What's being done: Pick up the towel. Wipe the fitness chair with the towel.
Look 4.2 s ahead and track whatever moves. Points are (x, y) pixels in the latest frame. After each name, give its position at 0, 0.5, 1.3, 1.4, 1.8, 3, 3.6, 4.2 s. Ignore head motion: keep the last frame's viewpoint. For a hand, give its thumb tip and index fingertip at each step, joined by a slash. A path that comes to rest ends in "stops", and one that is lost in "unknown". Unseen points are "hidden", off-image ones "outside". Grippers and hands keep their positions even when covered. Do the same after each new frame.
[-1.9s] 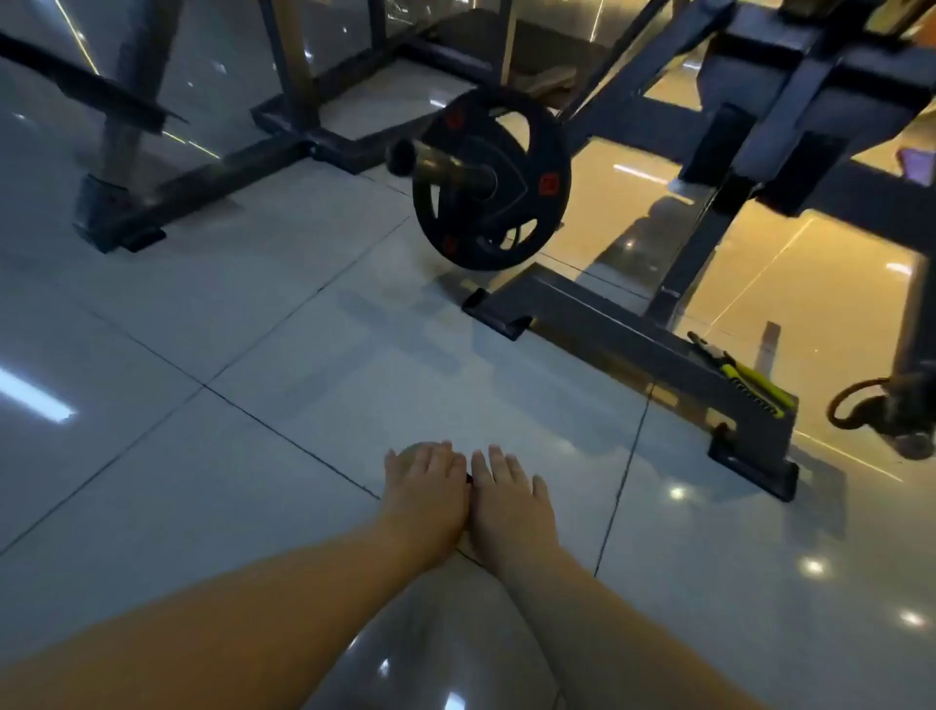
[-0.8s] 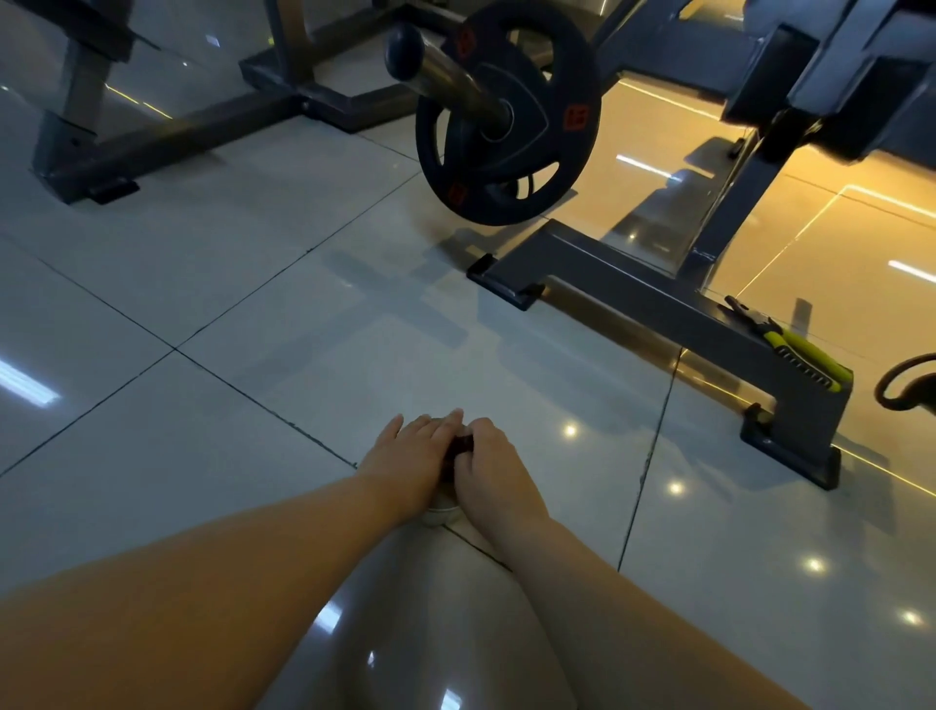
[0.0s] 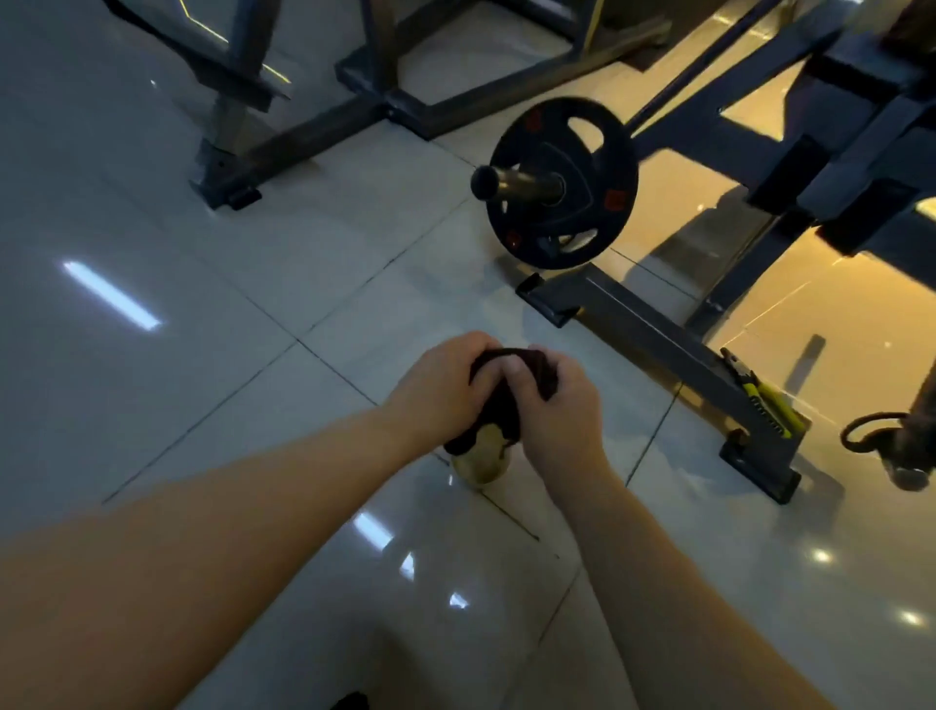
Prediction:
dark brown towel: (500, 398) hidden hidden hidden hidden hidden outside outside

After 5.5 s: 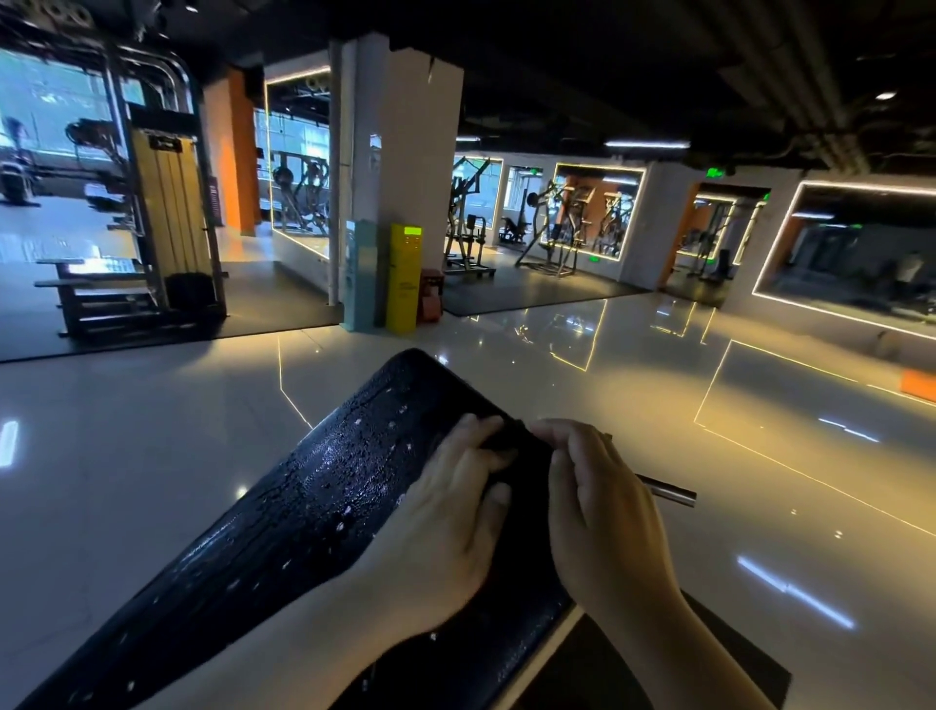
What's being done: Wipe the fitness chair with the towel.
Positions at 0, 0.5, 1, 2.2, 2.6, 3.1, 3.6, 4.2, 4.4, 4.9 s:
dark brown towel: (515, 476) (502, 484) (488, 493) (477, 491) (475, 462) (470, 463) (465, 467) (514, 470) (474, 469) (485, 540)
right hand: (560, 450)/(532, 428) (573, 444)/(549, 412) (614, 425)/(558, 409) (566, 449)/(544, 418) (555, 454)/(537, 417) (541, 462)/(535, 414) (547, 463)/(537, 420) (565, 458)/(548, 436) (567, 457)/(551, 432) (637, 452)/(572, 423)

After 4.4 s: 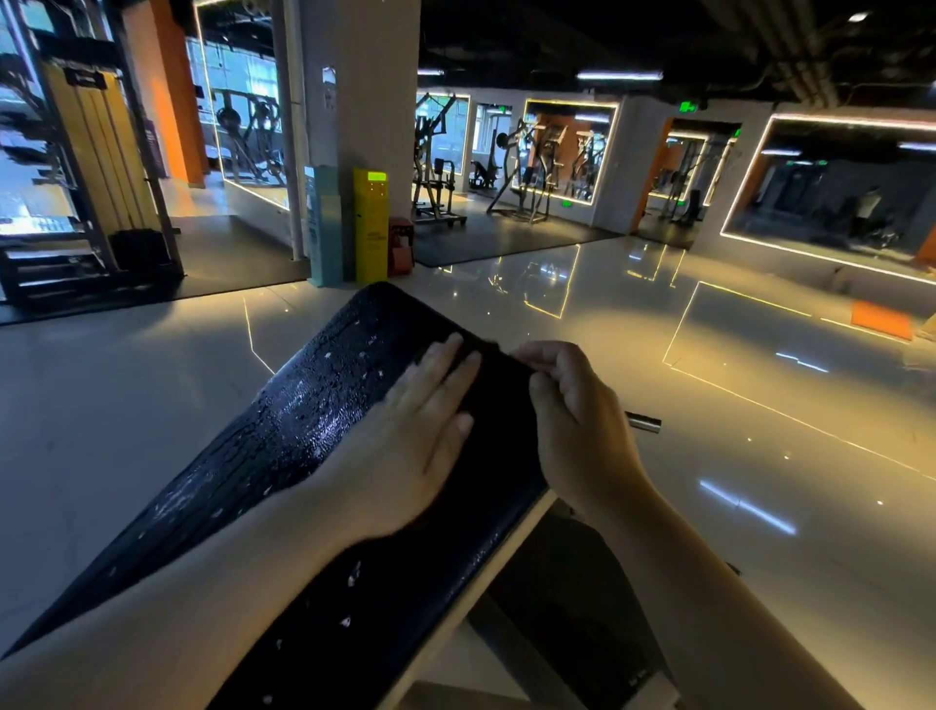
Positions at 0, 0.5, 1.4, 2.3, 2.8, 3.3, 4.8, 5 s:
dark brown towel: (446, 388) (459, 449) (361, 408) (347, 395) (346, 387) (324, 379) (309, 404) (297, 373)
left hand: (468, 419)/(474, 350) (495, 484)/(507, 401) (408, 403)/(383, 346) (388, 395)/(372, 337) (387, 376)/(369, 327) (369, 367)/(345, 322) (351, 415)/(353, 355) (332, 362)/(308, 325)
right hand: (536, 373)/(520, 351) (601, 360)/(540, 340) (451, 415)/(459, 374) (428, 408)/(441, 356) (429, 412)/(439, 364) stops

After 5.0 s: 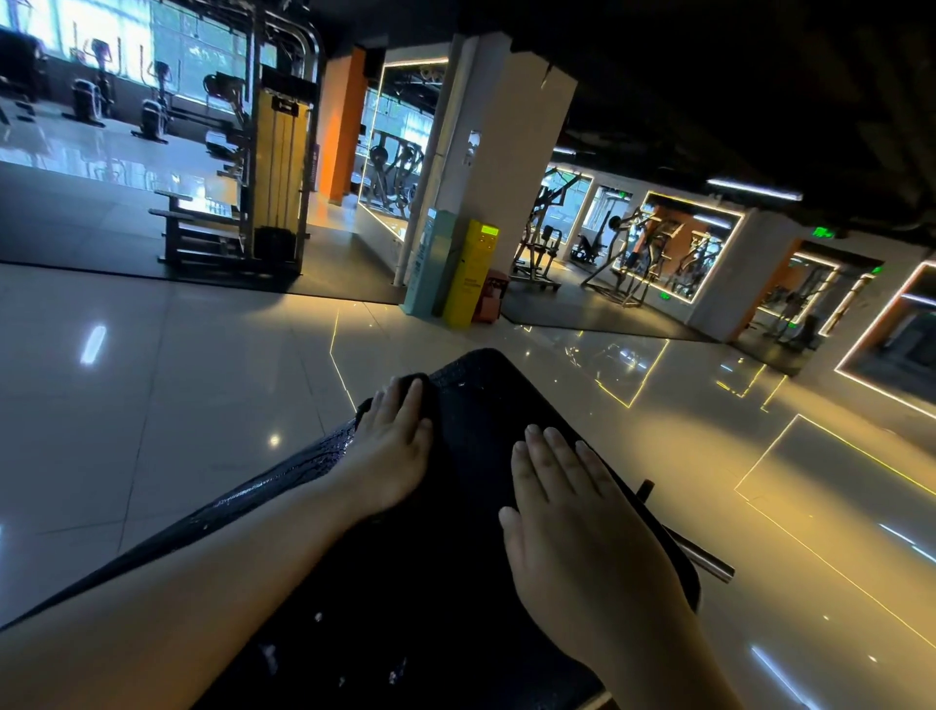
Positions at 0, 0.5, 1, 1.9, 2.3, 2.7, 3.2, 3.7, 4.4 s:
dark brown towel: (395, 417) (402, 408) (411, 424) (468, 372) (423, 402) (423, 457) (415, 463) (446, 423) (500, 415)
left hand: (431, 418)/(418, 373) (434, 408)/(422, 367) (453, 428)/(451, 373) (498, 384)/(497, 339) (458, 406)/(454, 359) (446, 484)/(470, 425) (447, 494)/(476, 436) (475, 439)/(492, 389) (510, 438)/(537, 388)

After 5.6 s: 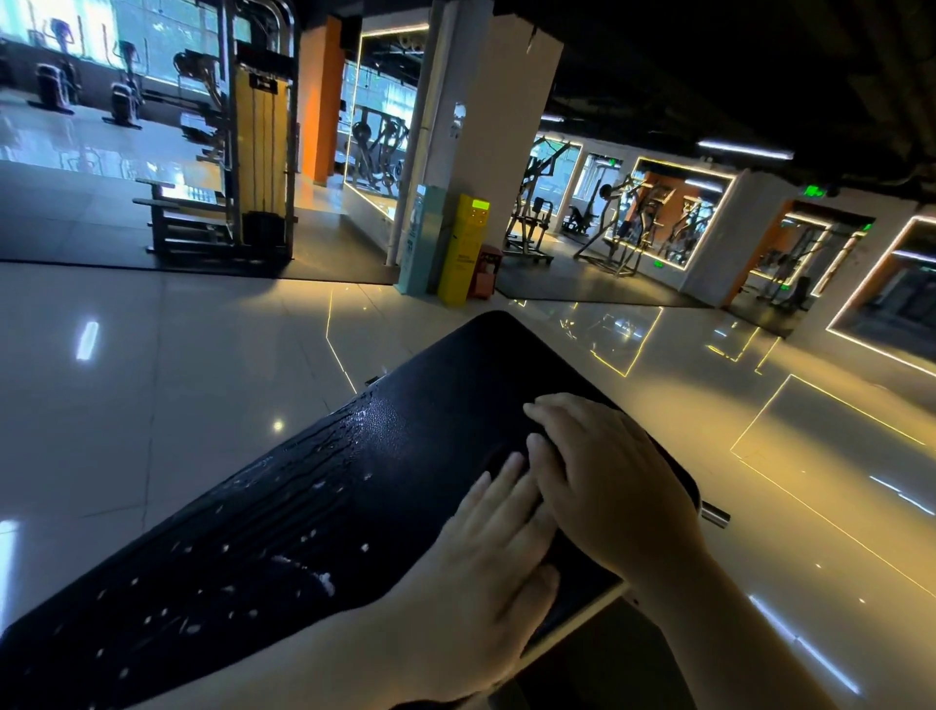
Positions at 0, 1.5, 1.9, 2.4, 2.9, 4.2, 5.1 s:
dark brown towel: (512, 505) (547, 497) (552, 534) (540, 551) (517, 560) (465, 571) (424, 602)
left hand: (559, 560)/(576, 465) (525, 570)/(501, 519) (517, 601)/(497, 539) (516, 635)/(492, 560) (502, 653)/(491, 564) outside/(439, 619) outside/(382, 670)
right hand: (537, 435)/(526, 410) (582, 494)/(565, 443) (583, 537)/(556, 477) (573, 549)/(560, 486) (546, 546)/(520, 489) (462, 580)/(446, 488) (446, 587)/(421, 509)

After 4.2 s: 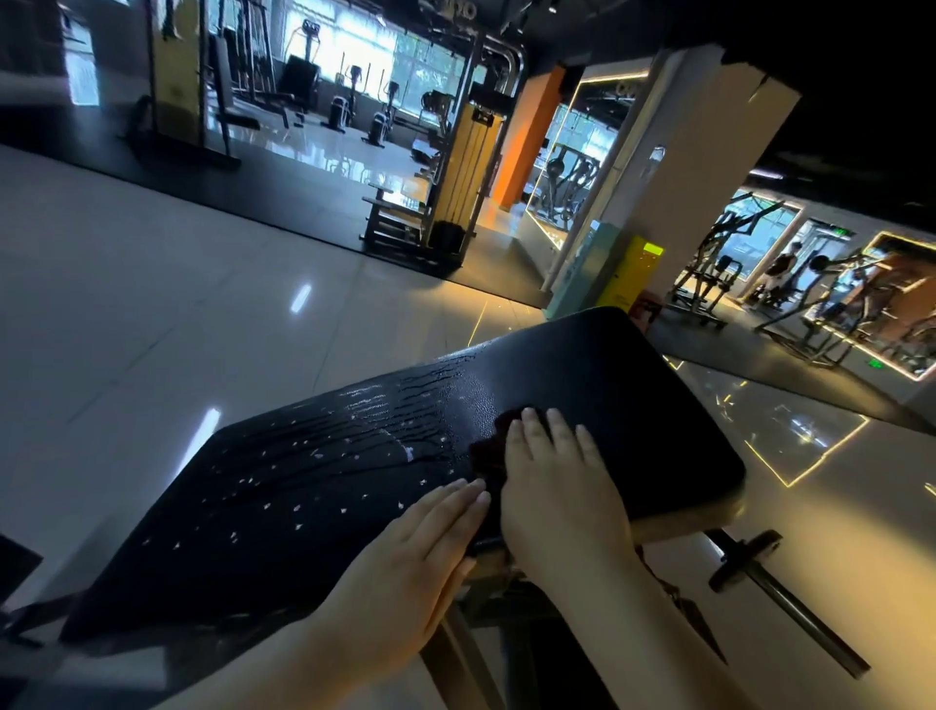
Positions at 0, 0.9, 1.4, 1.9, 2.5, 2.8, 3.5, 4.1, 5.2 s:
dark brown towel: (509, 466) (471, 474) (450, 473) (447, 481) (429, 482) (411, 467) (415, 486) (444, 486) (463, 471)
left hand: (465, 560)/(479, 497) (404, 575)/(427, 515) (401, 569)/(422, 517) (396, 567)/(419, 520) (396, 564)/(420, 530) (395, 567)/(415, 523) (389, 566)/(412, 528) (388, 555)/(413, 530) (448, 472)/(475, 446)
right hand: (504, 467)/(515, 401) (491, 465)/(491, 411) (477, 464)/(461, 417) (462, 483)/(452, 424) (452, 484)/(433, 430) (418, 473)/(422, 411) (433, 493)/(424, 436) (477, 487)/(455, 434) (477, 467)/(469, 418)

